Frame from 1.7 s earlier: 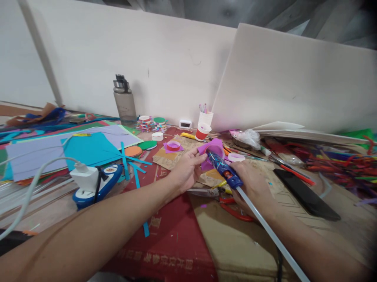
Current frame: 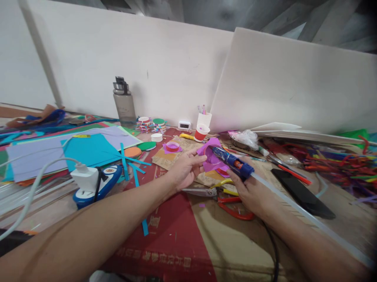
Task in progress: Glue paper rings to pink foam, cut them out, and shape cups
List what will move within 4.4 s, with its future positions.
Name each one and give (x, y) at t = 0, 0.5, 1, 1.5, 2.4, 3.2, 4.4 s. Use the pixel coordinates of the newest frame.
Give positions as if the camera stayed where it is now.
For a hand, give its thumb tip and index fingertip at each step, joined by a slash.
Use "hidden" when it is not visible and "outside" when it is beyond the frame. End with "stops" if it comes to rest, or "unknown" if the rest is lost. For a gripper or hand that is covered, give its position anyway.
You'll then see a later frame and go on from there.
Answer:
blue hot glue gun: (234, 162) (236, 163) (227, 165) (233, 163) (230, 164) stops
right hand: (229, 171)/(230, 166) (230, 170)/(231, 164) (230, 176)/(226, 167) (232, 171)/(231, 163) (233, 173)/(230, 165) (232, 173)/(230, 166) (234, 177)/(228, 167)

